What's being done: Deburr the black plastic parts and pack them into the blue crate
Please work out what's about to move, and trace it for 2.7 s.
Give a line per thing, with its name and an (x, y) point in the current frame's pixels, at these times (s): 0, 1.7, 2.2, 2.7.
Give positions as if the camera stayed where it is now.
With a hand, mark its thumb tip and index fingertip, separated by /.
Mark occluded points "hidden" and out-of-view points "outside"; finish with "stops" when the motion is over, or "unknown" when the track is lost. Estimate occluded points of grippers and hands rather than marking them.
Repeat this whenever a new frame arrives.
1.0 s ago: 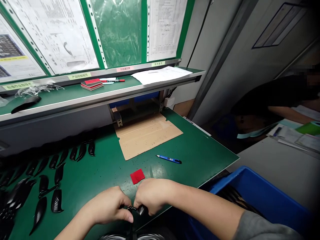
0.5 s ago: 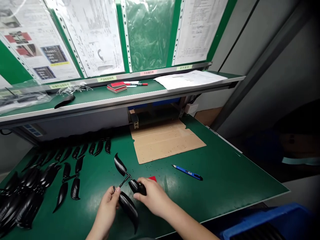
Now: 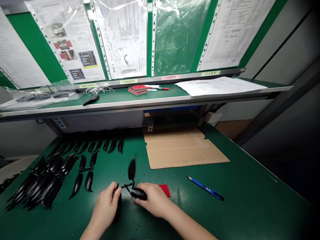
bunch of curved black plastic parts: (136, 192) hidden hidden (136, 208)

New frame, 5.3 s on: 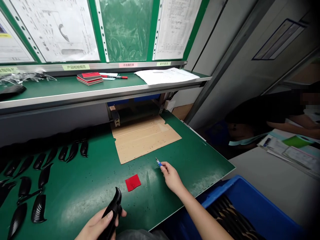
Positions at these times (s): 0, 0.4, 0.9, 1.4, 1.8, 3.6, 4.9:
bunch of curved black plastic parts: (110, 220) (104, 229) (102, 235) (102, 235) (104, 234) (106, 229) (105, 228)
blue utility knife: (160, 164) (131, 185) (123, 189) (123, 190) (122, 201) (126, 202) hidden
left hand: (113, 208)/(117, 219) (110, 213)/(115, 228) (111, 218)/(118, 228) (111, 219)/(117, 229) (111, 218)/(114, 234) (107, 218)/(114, 203) (105, 216)/(111, 209)
right hand: (162, 165)/(159, 165) (135, 188)/(128, 181) (131, 190)/(124, 186) (132, 189)/(125, 185) (125, 206)/(120, 198) (123, 211)/(122, 211) (119, 228)/(117, 215)

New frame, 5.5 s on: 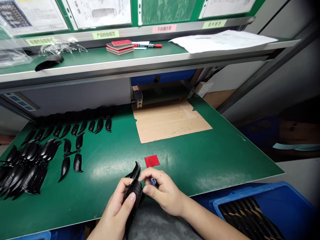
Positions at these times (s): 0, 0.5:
bunch of curved black plastic parts: (133, 197) (119, 215)
blue utility knife: (154, 181) (147, 201)
left hand: (135, 190)/(136, 187) (121, 204)/(126, 201)
right hand: (144, 187)/(141, 182) (133, 199)/(134, 198)

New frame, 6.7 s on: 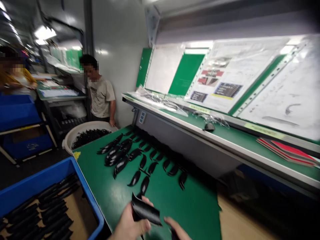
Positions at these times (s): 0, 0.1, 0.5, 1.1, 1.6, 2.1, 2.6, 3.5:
bunch of curved black plastic parts: (146, 211) (143, 212) (153, 221) (165, 231) (172, 238) (169, 233) (169, 222) (157, 208)
curved black plastic part pair: hidden (136, 196) (144, 202) (157, 211) (161, 215) (158, 213) outside (164, 224)
blue utility knife: hidden (176, 231) (195, 220) (206, 237) outside outside outside outside
left hand: (148, 222)/(147, 202) (148, 223)/(145, 202) (158, 234)/(153, 210) outside/(168, 221) outside/(167, 223) outside/(165, 219) (173, 227)/(167, 209) (162, 211)/(157, 196)

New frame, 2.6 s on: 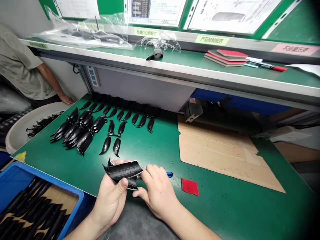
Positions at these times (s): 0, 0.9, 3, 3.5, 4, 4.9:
bunch of curved black plastic parts: (123, 172) (113, 165) hidden hidden hidden hidden
curved black plastic part pair: (131, 184) (121, 175) hidden hidden hidden hidden
blue utility knife: (166, 175) (122, 182) hidden (151, 173) (179, 150) (175, 157)
red sanding pad: (190, 187) (190, 187) (190, 187) (190, 187) (190, 187) (176, 177)
four black plastic parts on a sprue: (114, 136) (114, 136) (114, 136) (114, 136) (114, 136) (95, 158)
left hand: (125, 175)/(123, 161) (116, 167)/(113, 155) (49, 183)/(53, 183) unknown
right hand: (133, 193)/(142, 182) (148, 185)/(140, 190) unknown

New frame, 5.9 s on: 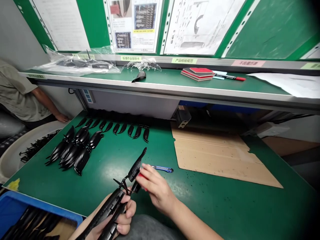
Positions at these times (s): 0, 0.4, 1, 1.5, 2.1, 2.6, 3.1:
red sanding pad: (143, 179) (147, 177) (143, 178) (141, 189) (143, 181) (144, 175) (150, 192)
four black plastic parts on a sprue: (125, 187) (123, 188) (124, 188) (127, 192) (133, 195) (123, 186) (116, 180)
left hand: (130, 195)/(130, 207) (132, 200)/(132, 206) (130, 198)/(126, 212) (132, 197)/(136, 194) (128, 183)/(136, 189) (130, 178)/(128, 184) (127, 175)/(131, 173)
right hand: (144, 194)/(133, 185) (150, 188)/(140, 180) (145, 195)/(134, 186) (148, 178)/(148, 187) (153, 175)/(149, 175) (147, 181)/(140, 181) (151, 196)/(144, 190)

